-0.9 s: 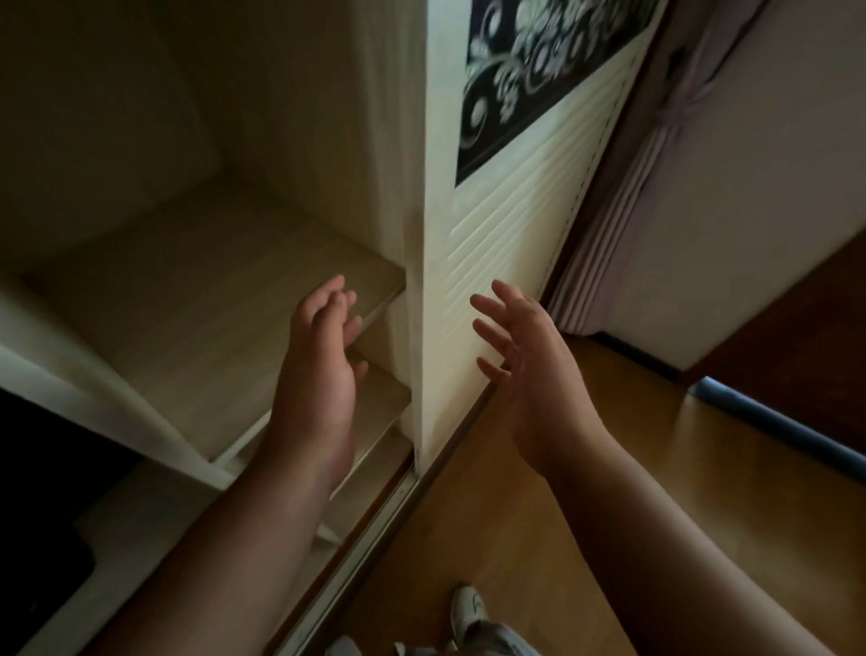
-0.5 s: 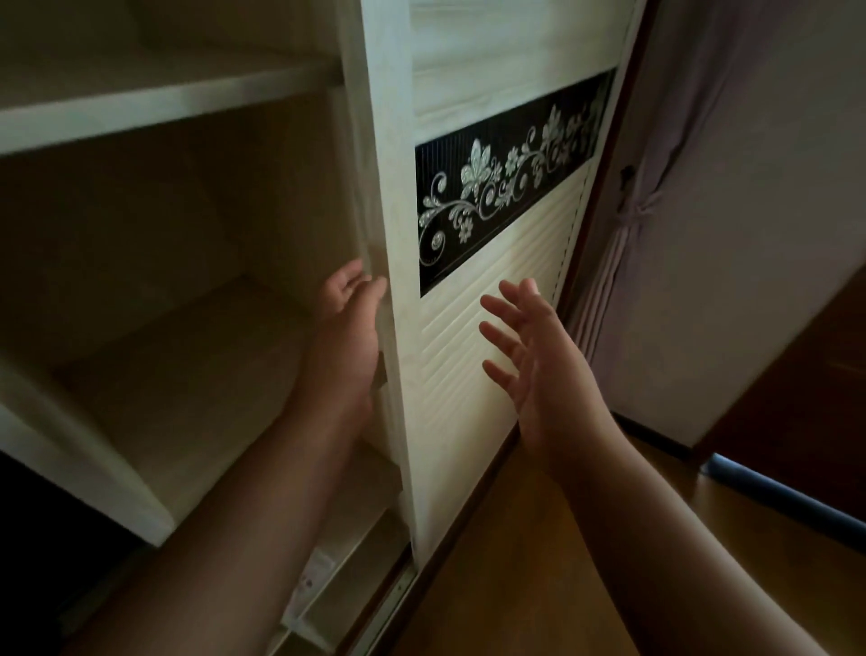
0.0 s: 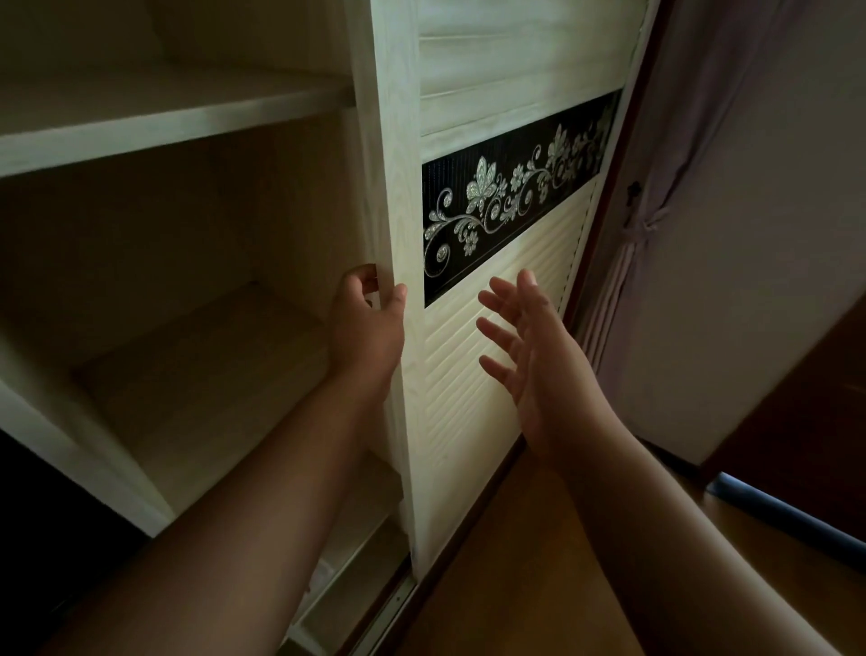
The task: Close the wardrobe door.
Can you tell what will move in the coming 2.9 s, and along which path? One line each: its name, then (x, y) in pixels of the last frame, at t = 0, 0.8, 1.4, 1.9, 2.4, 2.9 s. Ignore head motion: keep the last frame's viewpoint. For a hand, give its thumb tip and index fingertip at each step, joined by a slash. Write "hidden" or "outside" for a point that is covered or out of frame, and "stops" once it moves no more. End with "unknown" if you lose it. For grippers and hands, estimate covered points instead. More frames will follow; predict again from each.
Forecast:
cream sliding wardrobe door with black floral band: (517, 254) (494, 275) (446, 319) (400, 361) (320, 434) (160, 569)
left hand: (402, 281)/(380, 269) (299, 348)/(273, 323) (72, 539)/(80, 491) outside outside unknown
right hand: (516, 279)/(487, 279) (410, 305)/(371, 315) (320, 378)/(285, 375) (174, 500)/(163, 455) outside unknown

